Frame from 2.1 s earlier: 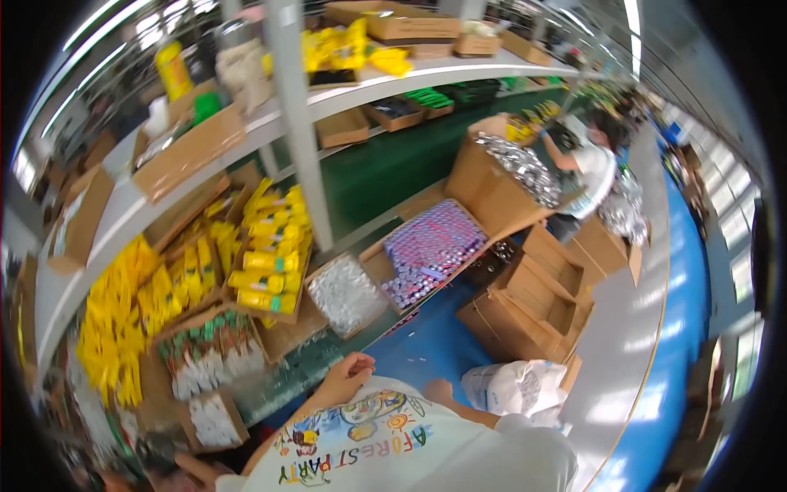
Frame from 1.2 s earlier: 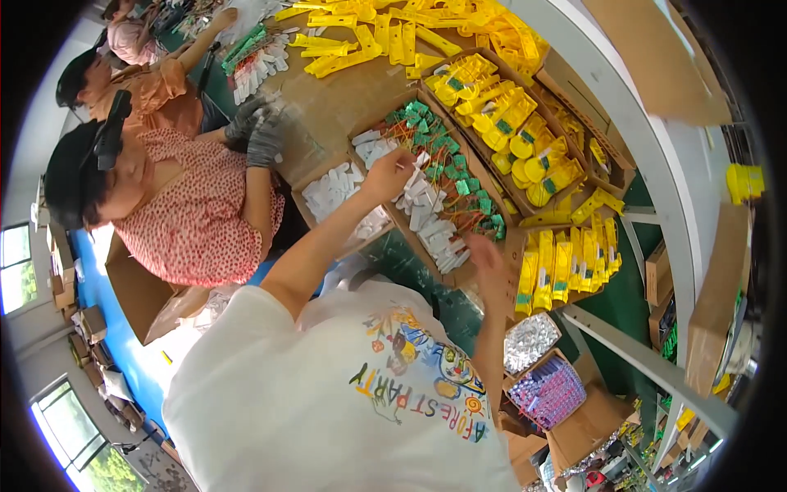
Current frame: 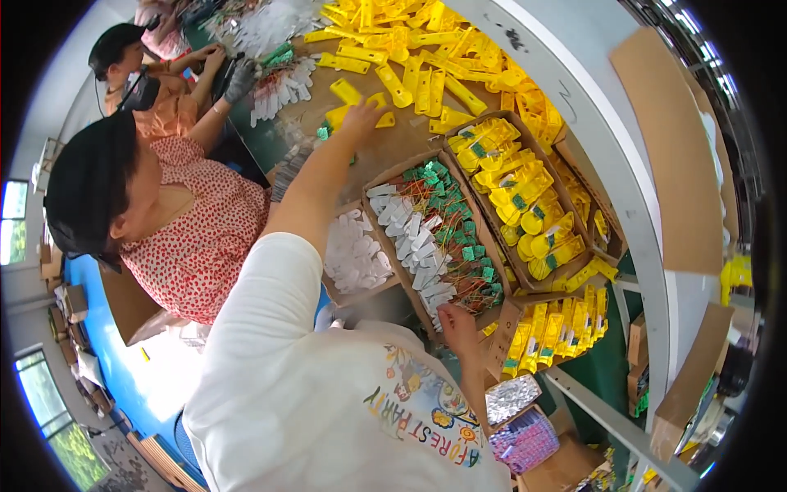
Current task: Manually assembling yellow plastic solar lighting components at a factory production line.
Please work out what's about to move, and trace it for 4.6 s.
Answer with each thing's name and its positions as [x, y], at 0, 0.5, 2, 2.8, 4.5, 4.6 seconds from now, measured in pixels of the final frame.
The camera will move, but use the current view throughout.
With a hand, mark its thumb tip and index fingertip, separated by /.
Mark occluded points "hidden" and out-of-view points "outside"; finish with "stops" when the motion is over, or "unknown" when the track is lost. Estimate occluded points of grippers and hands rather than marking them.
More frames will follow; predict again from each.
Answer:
yellow plastic housing: [362, 105] [452, 177] [342, 292] [437, 287] [484, 350] [487, 345]
yellow plastic housing: [346, 116] [394, 148] stops
left hand: [374, 123]/[384, 113] [415, 237]/[443, 226] [355, 294]/[354, 289] [445, 308]/[448, 295] [466, 328]/[485, 323] [464, 329]/[484, 329]
right hand: [442, 312]/[441, 308] [461, 315]/[454, 306] [371, 257]/[372, 252] [440, 326]/[438, 332] [470, 332]/[475, 309] [468, 333]/[470, 309]

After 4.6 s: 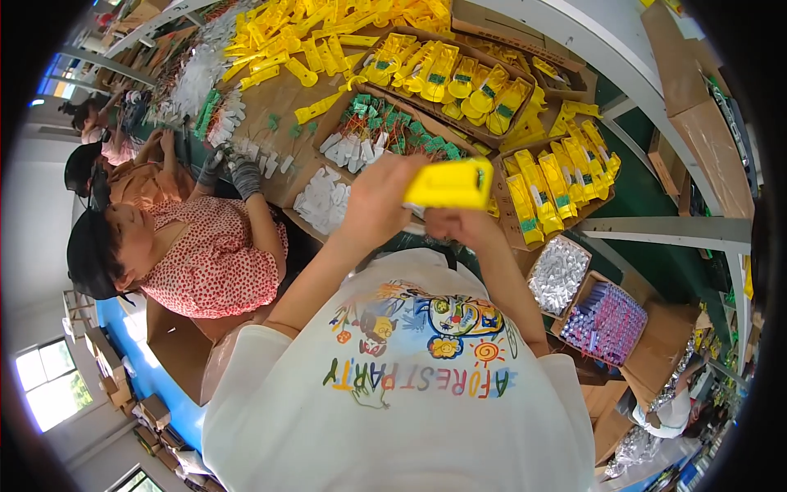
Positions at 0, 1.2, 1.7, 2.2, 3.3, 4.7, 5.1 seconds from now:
yellow plastic housing: [448, 184] [351, 165] [416, 153] [425, 155] [437, 161] [435, 154] [422, 162]
small white plastic switch: hidden [369, 203] [393, 175] [404, 175] [407, 182] [413, 171] [403, 173]
left hand: [418, 184]/[426, 165] [414, 189]/[392, 173] [388, 163]/[417, 148] [398, 173]/[424, 158] [419, 191]/[419, 157] [428, 187]/[431, 147] [417, 189]/[428, 164]
right hand: [433, 192]/[428, 174] [435, 186]/[437, 197] [432, 193]/[440, 199] [426, 195]/[441, 205] [430, 200]/[427, 188] [446, 208]/[445, 193] [490, 174]/[478, 151]

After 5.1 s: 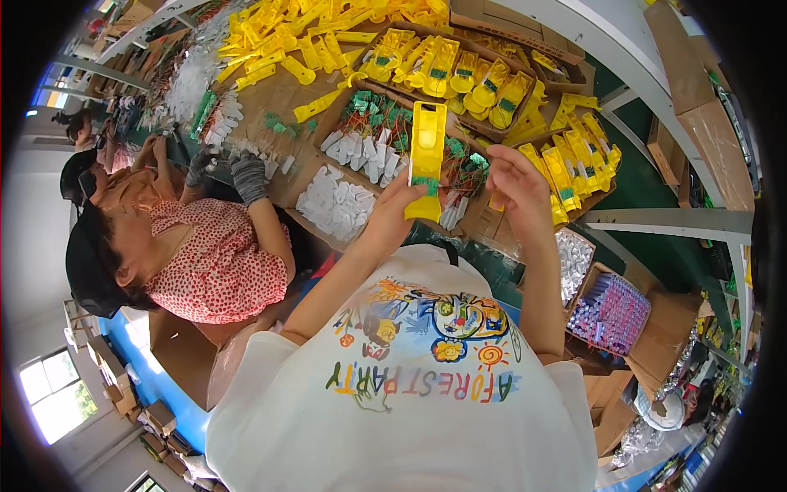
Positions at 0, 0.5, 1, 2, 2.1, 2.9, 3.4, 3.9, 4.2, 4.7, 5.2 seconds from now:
yellow plastic housing: [425, 160] [402, 163] [425, 162] [489, 118] [507, 85] [513, 101] stops
yellow plastic housing: [316, 105] [316, 105] [316, 105] [316, 105] [312, 105] [294, 182] [325, 209] [374, 192] [392, 190] [392, 194] [372, 195]
green circuit board with wired battery: [424, 187] [399, 190] [423, 187] [484, 134] [504, 92] [510, 106] stops
small white plastic switch: [409, 173] [383, 178] [415, 195] hidden hidden hidden hidden hidden hidden hidden hidden
small white plastic switch: hidden hidden hidden hidden hidden hidden [362, 203] [415, 211] [424, 195] [396, 212] [391, 205]
left hand: [424, 190]/[434, 163] [409, 186]/[415, 171] [438, 199]/[435, 180] [400, 145]/[399, 125] [331, 95]/[325, 98] [290, 172]/[300, 175] [336, 209]/[331, 204] [411, 216]/[397, 191] [400, 192]/[404, 189] [383, 188]/[402, 189] [371, 189]/[383, 187]
right hand: [500, 175]/[485, 149] [458, 187]/[434, 222] [494, 140]/[483, 121] [501, 80]/[484, 87] [515, 47]/[522, 55] [362, 211]/[362, 208] [362, 206]/[365, 200] [420, 204]/[412, 201] [425, 192]/[423, 201] [403, 199]/[408, 214] [463, 154]/[464, 143]

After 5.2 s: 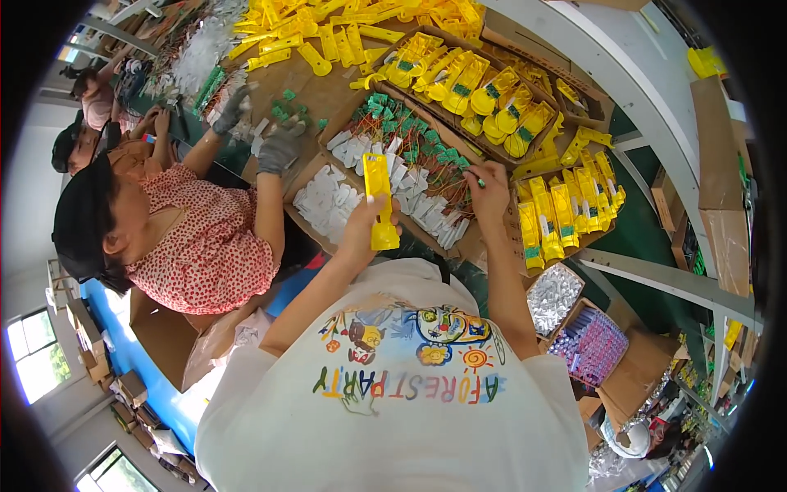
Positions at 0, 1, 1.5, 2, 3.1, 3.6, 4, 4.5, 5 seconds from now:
yellow plastic housing: [380, 200] [396, 167] [398, 185] [430, 181] [438, 187] [439, 185] [446, 184] [445, 180] [450, 192]
green circuit board with wired battery: [480, 181] [444, 205] [437, 202] [429, 220] [426, 221] [428, 217] [433, 216] [436, 214] [426, 211]
small white plastic switch: [398, 214] [389, 198] [384, 187] hidden [413, 197] [414, 197] [422, 197] [420, 193] hidden
left hand: [381, 196]/[392, 194] [429, 202]/[414, 176] [410, 188]/[411, 172] [400, 185]/[439, 170] [411, 189]/[434, 179] [410, 186]/[431, 177] [431, 207]/[443, 183] [436, 205]/[454, 187] [439, 217]/[447, 197]
right hand: [471, 172]/[474, 161] [447, 207]/[445, 218] [448, 207]/[451, 215] [433, 225]/[445, 230] [433, 226]/[446, 236] [435, 218]/[446, 227] [438, 216]/[449, 226] [437, 217]/[436, 209] [443, 220]/[442, 216]

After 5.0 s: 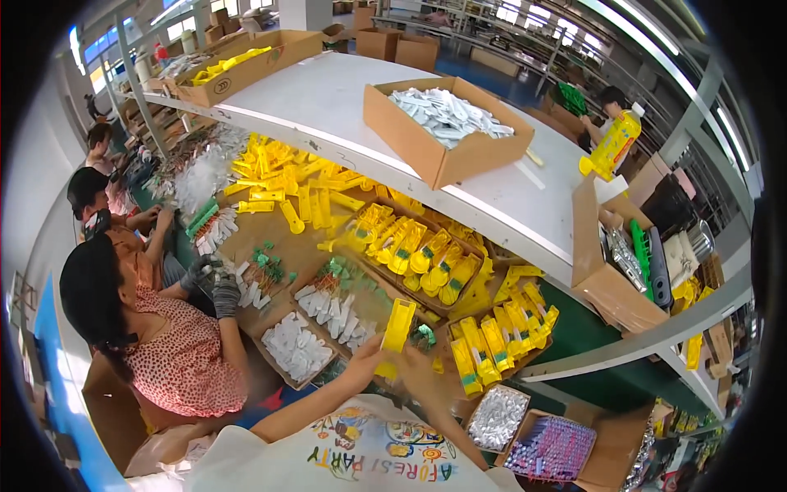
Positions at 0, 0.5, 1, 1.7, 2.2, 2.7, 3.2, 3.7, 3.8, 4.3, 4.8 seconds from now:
yellow plastic housing: [396, 332] [370, 322] [386, 322] [405, 356] [402, 360] [428, 299] [456, 267] stops
yellow plastic housing: [332, 242] [332, 242] [332, 242] [332, 242] [332, 242] [332, 242] [332, 242] [312, 222] [284, 258] [296, 403] [377, 378]
green circuit board with wired battery: [374, 345] [368, 343] hidden hidden hidden [422, 311] [455, 269] stops
small white plastic switch: hidden hidden hidden hidden hidden hidden hidden hidden hidden [317, 339] [386, 331]
left hand: [388, 353]/[395, 337] [378, 347]/[378, 334] [398, 347]/[390, 317] [398, 375]/[397, 363] [392, 381]/[395, 367] [392, 346]/[396, 327] [327, 239]/[332, 232] [306, 239]/[300, 220] [296, 267]/[286, 250] [312, 390]/[313, 372] [361, 391]/[376, 357]
right hand: [392, 356]/[391, 353] [442, 331]/[432, 325] [428, 306]/[429, 290] [415, 314]/[409, 327] [415, 317]/[397, 339] [446, 276]/[433, 286] [416, 302]/[416, 298] [354, 350]/[354, 349] [335, 354]/[332, 352] [326, 343]/[322, 337] [390, 332]/[384, 330]

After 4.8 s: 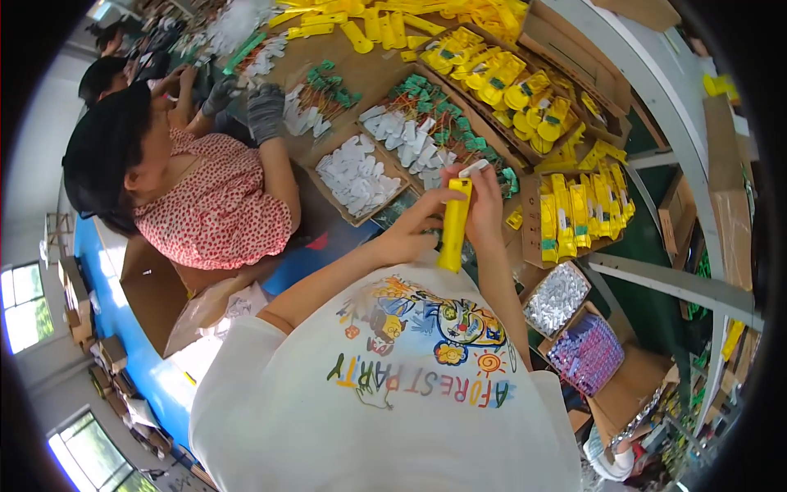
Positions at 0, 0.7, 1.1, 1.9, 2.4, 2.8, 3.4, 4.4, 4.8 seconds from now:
yellow plastic housing: [455, 224] [447, 203] [460, 182] [457, 176] [420, 176] [481, 127] [457, 129] [485, 149] [488, 152]
green circuit board with wired battery: hidden hidden hidden hidden hidden [492, 175] [490, 180] [476, 177] [470, 179]
small white plastic switch: [473, 167] [511, 172] [475, 184] [461, 193] [411, 188] [463, 158] [446, 166] [460, 161] [463, 160]
left hand: [433, 236]/[462, 196] [457, 194]/[469, 201] [460, 175]/[474, 176] [452, 165]/[460, 167] [409, 166]/[431, 178] [486, 177]/[478, 150] [481, 182]/[473, 144] [461, 151]/[487, 147] [462, 152]/[482, 144]
right hand: [479, 169]/[471, 166] [517, 178]/[516, 166] [485, 191]/[487, 183] [463, 188]/[468, 200] [486, 159]/[492, 164] [502, 172]/[500, 174] [490, 187]/[484, 193] [481, 189]/[487, 198] [477, 185]/[478, 196]

